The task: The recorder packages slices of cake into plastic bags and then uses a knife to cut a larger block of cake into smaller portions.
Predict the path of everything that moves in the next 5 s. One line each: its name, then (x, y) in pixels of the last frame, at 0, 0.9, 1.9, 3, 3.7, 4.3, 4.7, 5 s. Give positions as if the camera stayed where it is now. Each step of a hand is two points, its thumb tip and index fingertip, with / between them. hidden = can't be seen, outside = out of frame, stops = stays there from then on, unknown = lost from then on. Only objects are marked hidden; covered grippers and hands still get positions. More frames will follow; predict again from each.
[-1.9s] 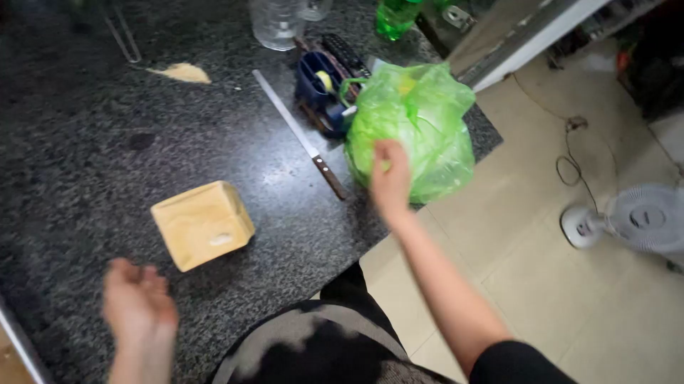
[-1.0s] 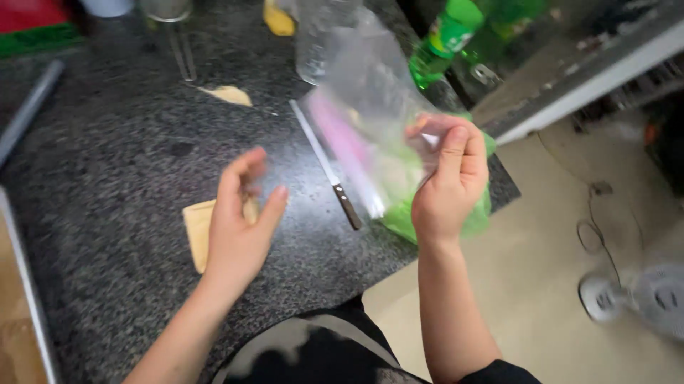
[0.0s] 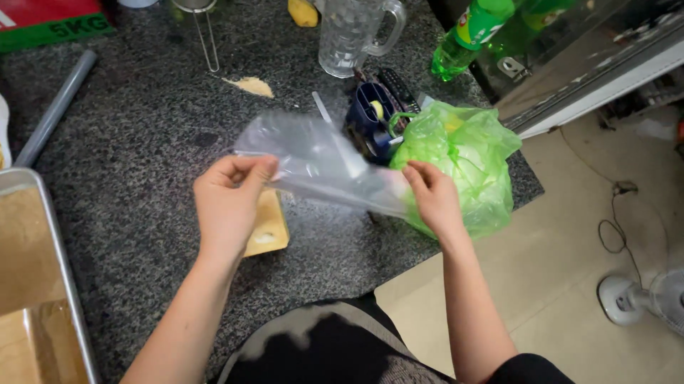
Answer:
clear plastic bag: (315, 162) (243, 157) (175, 140) (189, 297) (208, 252) (232, 136) (221, 124) (227, 119)
clear plastic bag: hidden (417, 128) (440, 146) stops
left hand: (269, 162)/(270, 163) (215, 143)/(223, 169) (106, 198)/(130, 234) (125, 273)/(109, 219) (136, 235)/(145, 230) (138, 140)/(147, 128) (172, 201)/(182, 202) (185, 215)/(193, 216)
right hand: (407, 174)/(409, 169) (452, 135)/(451, 139) (324, 178)/(315, 167) (156, 236)/(141, 214) (283, 194)/(291, 184) (287, 111)/(281, 112) (297, 170)/(288, 170) (295, 185)/(285, 184)

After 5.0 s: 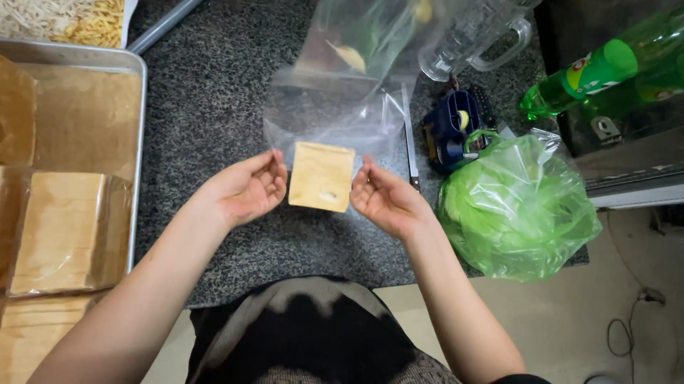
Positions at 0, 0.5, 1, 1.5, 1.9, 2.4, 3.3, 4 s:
clear plastic bag: (344, 80) (340, 99) (329, 104) (319, 103) (318, 96) (314, 161) (350, 167) (328, 168)
left hand: (269, 152)/(277, 156) (273, 183)/(281, 186) (286, 180)/(292, 180) (293, 160)/(302, 155) (288, 144)/(308, 144) (290, 168)/(298, 171) (340, 148)/(337, 143) (283, 150)/(303, 139)
right hand: (376, 165)/(367, 161) (368, 198)/(355, 190) (359, 198)/(347, 200) (354, 167)/(344, 157) (353, 164)/(341, 150) (352, 184)/(344, 182) (351, 182)/(350, 178) (365, 174)/(342, 156)

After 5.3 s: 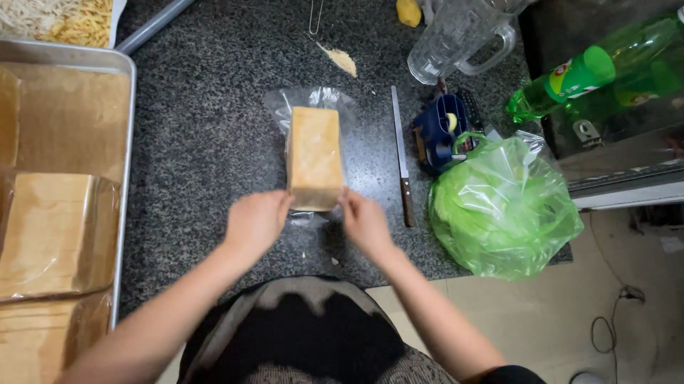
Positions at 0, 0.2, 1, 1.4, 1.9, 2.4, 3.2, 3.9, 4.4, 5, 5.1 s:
golden sliced cake loaf: (315, 157) (317, 143) (298, 163) (286, 175) (286, 175) (286, 175) (298, 175) (298, 176) (296, 176) stops
clear plastic bag: (313, 144) (317, 141) (297, 194) (294, 177) (286, 164) (290, 155) (300, 149) (303, 150) (299, 149) (293, 148) (293, 147)
left hand: (290, 197)/(287, 201) (271, 139)/(263, 158) (314, 214)/(291, 217) (266, 230)/(273, 226) (254, 174)/(258, 140) (249, 107)/(246, 99) (274, 182)/(256, 156) (287, 188)/(255, 154) (283, 183)/(257, 152) (281, 180)/(258, 151) (277, 176)/(258, 150)
right hand: (341, 197)/(344, 203) (374, 147)/(368, 148) (310, 152)/(305, 103) (287, 132)/(294, 129) (339, 150)/(364, 127) (350, 112)/(354, 107) (322, 182)/(332, 155) (321, 196)/(332, 158) (318, 178)/(325, 149) (294, 202)/(304, 162) (290, 205)/(293, 167)

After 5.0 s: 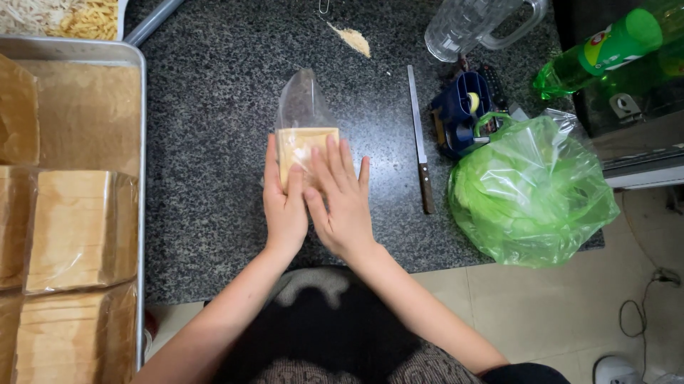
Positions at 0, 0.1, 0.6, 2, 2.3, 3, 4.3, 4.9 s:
clear plastic bag: (307, 133) (306, 132) (302, 130) (310, 146) (310, 147) (308, 152) (308, 160) (310, 142)
left hand: (295, 166)/(271, 136) (290, 163)/(270, 135) (242, 101)/(240, 62) (305, 211)/(307, 173) (307, 207)/(319, 177) (308, 209)/(319, 176) (305, 205)/(315, 172) (299, 191)/(302, 167)
right hand: (309, 190)/(318, 147) (305, 193)/(307, 153) (293, 197)/(300, 156) (325, 192)/(337, 141) (341, 165)/(349, 125) (305, 118)/(303, 114) (318, 174)/(299, 155) (330, 124)/(329, 91)

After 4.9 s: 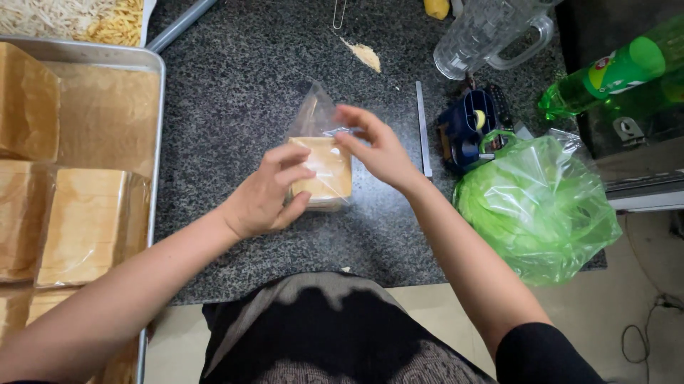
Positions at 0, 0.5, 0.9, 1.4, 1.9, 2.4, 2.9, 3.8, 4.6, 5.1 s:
left hand: (308, 198)/(312, 174) (313, 201)/(331, 170) (318, 207)/(342, 178) (320, 212)/(342, 185) (323, 212)/(345, 187) (320, 211)/(340, 189) (303, 187)/(289, 155) (291, 165)/(277, 149) (311, 201)/(317, 182) (318, 203)/(334, 176)
right hand: (340, 135)/(340, 103) (329, 135)/(324, 128) (328, 137)/(328, 121) (313, 145)/(297, 127) (310, 145)/(294, 133) (308, 141)/(297, 123) (308, 137)/(296, 128) (311, 154)/(334, 103) (314, 129)/(307, 121) (306, 129)/(295, 125)

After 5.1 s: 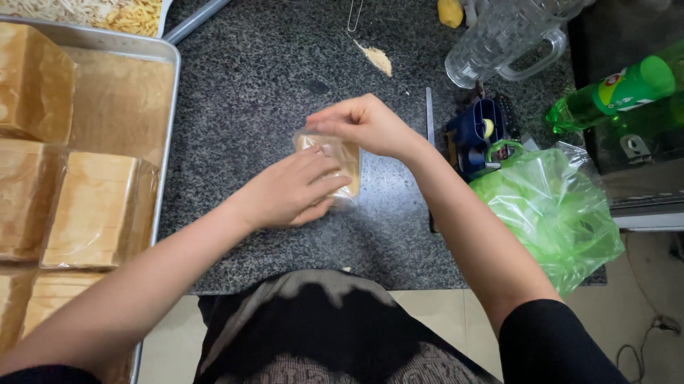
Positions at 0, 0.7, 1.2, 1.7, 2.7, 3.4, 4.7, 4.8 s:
golden sliced cake loaf: (329, 167) (328, 164) (328, 164) (323, 165) (326, 165) (332, 151) stops
clear plastic bag: (328, 162) (327, 161) (327, 161) (323, 163) (326, 165) (332, 151) stops
left hand: (327, 202)/(345, 176) (330, 211)/(352, 186) (332, 207)/(353, 183) (324, 212)/(340, 194) (323, 209)/(334, 173) (331, 194)/(339, 174) stops
right hand: (319, 129)/(309, 124) (337, 140)/(320, 127) (327, 138)/(314, 124) (347, 174)/(327, 158) (351, 195)/(363, 164) (501, 166)/(516, 164) (510, 171)/(501, 177) (502, 169)/(494, 177)

